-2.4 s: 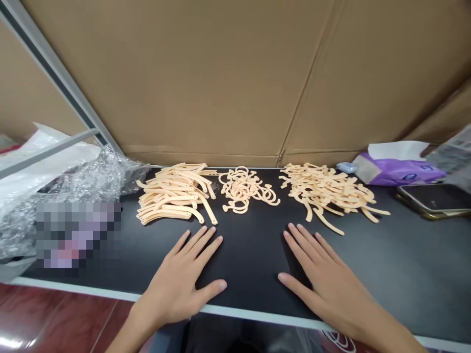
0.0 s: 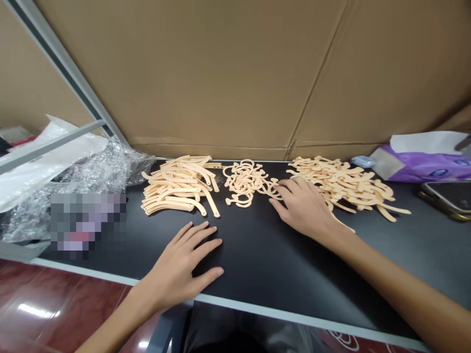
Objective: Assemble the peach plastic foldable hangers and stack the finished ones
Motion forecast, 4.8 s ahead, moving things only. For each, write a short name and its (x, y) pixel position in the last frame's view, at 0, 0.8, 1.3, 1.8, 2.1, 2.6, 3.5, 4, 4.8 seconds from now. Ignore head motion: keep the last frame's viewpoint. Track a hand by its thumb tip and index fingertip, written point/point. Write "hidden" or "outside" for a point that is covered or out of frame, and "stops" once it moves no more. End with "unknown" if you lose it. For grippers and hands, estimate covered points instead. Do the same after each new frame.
peach plastic hanger hook: hidden (270, 210) (266, 216) (205, 151) (212, 156) (224, 168) (223, 166) (238, 182) (242, 189)
peach plastic hanger arm: (210, 200) (210, 200) (210, 200) (210, 200) (213, 208) (222, 210) (238, 215) (278, 246) (265, 221)
left hand: (217, 267)/(221, 242) (256, 229)/(255, 223) (262, 242)/(245, 253) (209, 174)/(214, 188) (216, 179)/(219, 193) (232, 192)/(226, 197) (232, 190)/(226, 199) (240, 202)/(240, 213) (251, 218)/(248, 218)
right hand: (272, 196)/(273, 189) (282, 207)/(277, 212) (280, 216)/(271, 217) (218, 238)/(212, 213) (217, 238)/(214, 212) (220, 235)/(217, 215) (242, 230)/(241, 228) (266, 221)/(261, 220) (267, 221)/(262, 225)

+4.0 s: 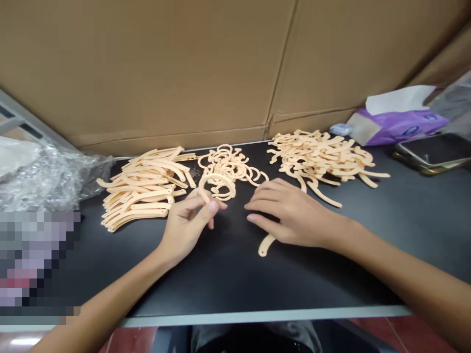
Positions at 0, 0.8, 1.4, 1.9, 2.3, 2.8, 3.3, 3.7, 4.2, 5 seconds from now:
peach plastic hanger hook: (212, 177) (219, 185) (223, 189) (224, 181) (219, 174) (216, 179) (224, 189) (228, 208) (225, 230) (253, 209)
peach plastic hanger arm: (269, 240) (251, 215) (252, 195) (269, 212) (265, 205) (279, 176) (281, 197) (286, 211) (287, 214) (285, 210)
left hand: (218, 203)/(220, 215) (234, 218)/(231, 217) (235, 220)/(230, 218) (241, 207)/(233, 206) (235, 210)/(229, 211) (233, 209)/(226, 209) (235, 218)/(232, 215) (235, 224)/(231, 222) (236, 226)/(233, 224) (235, 219)/(236, 219)
right hand: (252, 217)/(247, 216) (253, 217)/(249, 220) (261, 196)/(249, 196) (250, 198)/(248, 195) (258, 200)/(245, 200) (256, 190)/(256, 189) (246, 215)/(252, 209) (247, 219)/(245, 220) stops

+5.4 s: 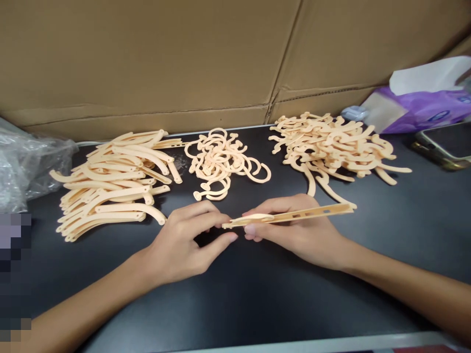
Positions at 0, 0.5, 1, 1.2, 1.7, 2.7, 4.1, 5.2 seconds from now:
peach plastic hanger hook: (252, 217) (235, 212) (219, 245) (223, 264) (225, 274) (224, 260) (225, 237) (203, 208)
peach plastic hanger arm: (291, 216) (295, 215) (303, 215) (303, 217) (304, 218) (303, 220) (304, 234) (286, 199)
left hand: (231, 232)/(234, 227) (227, 229)/(228, 228) (227, 237)/(236, 234) (225, 242)/(232, 236) (228, 246)/(238, 244) (230, 243)/(240, 241) (236, 244)/(238, 247) (232, 226)/(231, 228)
right hand: (244, 230)/(239, 227) (247, 230)/(248, 232) (253, 225)/(249, 225) (257, 228)/(252, 230) (257, 233)/(251, 235) (260, 233)/(254, 242) (257, 243)/(252, 251) (245, 232)/(254, 227)

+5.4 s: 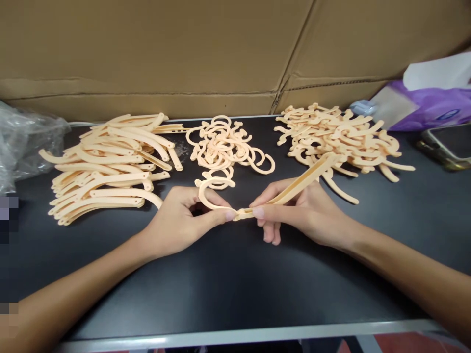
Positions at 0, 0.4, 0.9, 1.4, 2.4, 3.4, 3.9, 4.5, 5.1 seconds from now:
peach plastic hanger hook: (204, 195) (202, 187) (202, 181) (208, 161) hidden (85, 270) (148, 266) (231, 272) (220, 219)
peach plastic hanger arm: (293, 189) (278, 183) (278, 208) (259, 218) hidden (216, 199) (212, 218) (209, 233) (208, 229)
peach plastic hanger arm: hidden hidden hidden hidden hidden (240, 132) (255, 172) (298, 189) (277, 205)
left hand: (233, 214)/(232, 218) (229, 210)/(226, 216) (228, 207)/(224, 213) (232, 207)/(233, 201) (227, 219)/(232, 199) (220, 243)/(209, 232) (219, 228)/(223, 233) (229, 231)/(223, 219) (231, 233)/(228, 228)
right hand: (252, 220)/(254, 214) (257, 206)/(255, 200) (270, 183)/(273, 188) (247, 221)/(248, 219) (145, 178)/(144, 183) (274, 170)/(264, 174) (270, 176)/(259, 187) (328, 122)/(312, 159) (305, 162)/(287, 178)

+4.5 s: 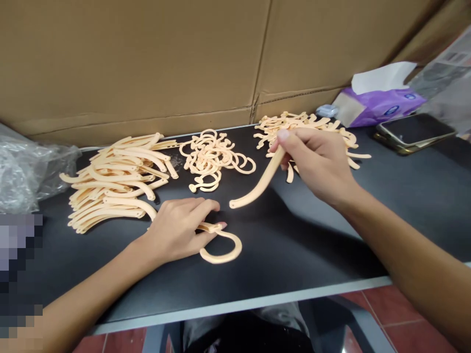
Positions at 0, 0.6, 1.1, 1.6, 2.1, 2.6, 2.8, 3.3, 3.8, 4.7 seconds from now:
peach plastic hanger hook: (224, 257) (212, 214) (215, 201) (226, 212) (234, 185) (226, 221) (233, 251) (233, 252) (234, 257) (203, 218)
peach plastic hanger arm: (204, 227) (203, 223) (197, 222) (195, 227) (211, 213) (217, 215) (220, 220) (222, 221) (222, 223) hidden
peach plastic hanger arm: (265, 180) (248, 194) (250, 192) (256, 189) (261, 195) (272, 192) (277, 196) (282, 200) (280, 201) (273, 192)
left hand: (220, 224)/(215, 214) (222, 224)/(220, 222) (221, 222)/(212, 224) (222, 230)/(217, 227) (221, 219)/(221, 218) (218, 220)/(227, 216) (220, 221)/(227, 219) (222, 221)/(230, 220) stops
right hand: (273, 131)/(273, 158) (259, 159)/(255, 173) (228, 221)/(232, 210) (233, 209)/(235, 206) (239, 222)/(239, 218) (241, 211)/(234, 205) (246, 214)/(237, 213) (251, 214)/(244, 219) (251, 215)/(241, 219) (248, 212)/(239, 217)

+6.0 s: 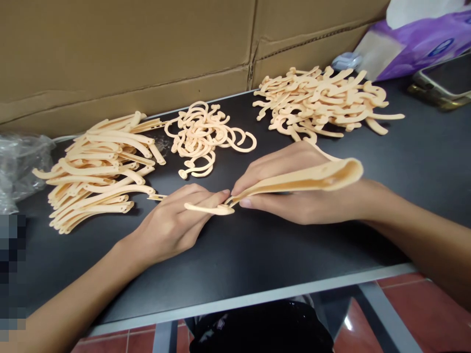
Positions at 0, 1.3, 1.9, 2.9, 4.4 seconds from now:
peach plastic hanger hook: (208, 209) (208, 208) (190, 218) (197, 214) (201, 203)
peach plastic hanger arm: (296, 181) (298, 185) (300, 183) (308, 186) (293, 183)
left hand: (209, 215)/(232, 200) (209, 213)/(227, 202) (209, 215)/(229, 207) (208, 216)/(234, 203) (212, 208)/(224, 208)

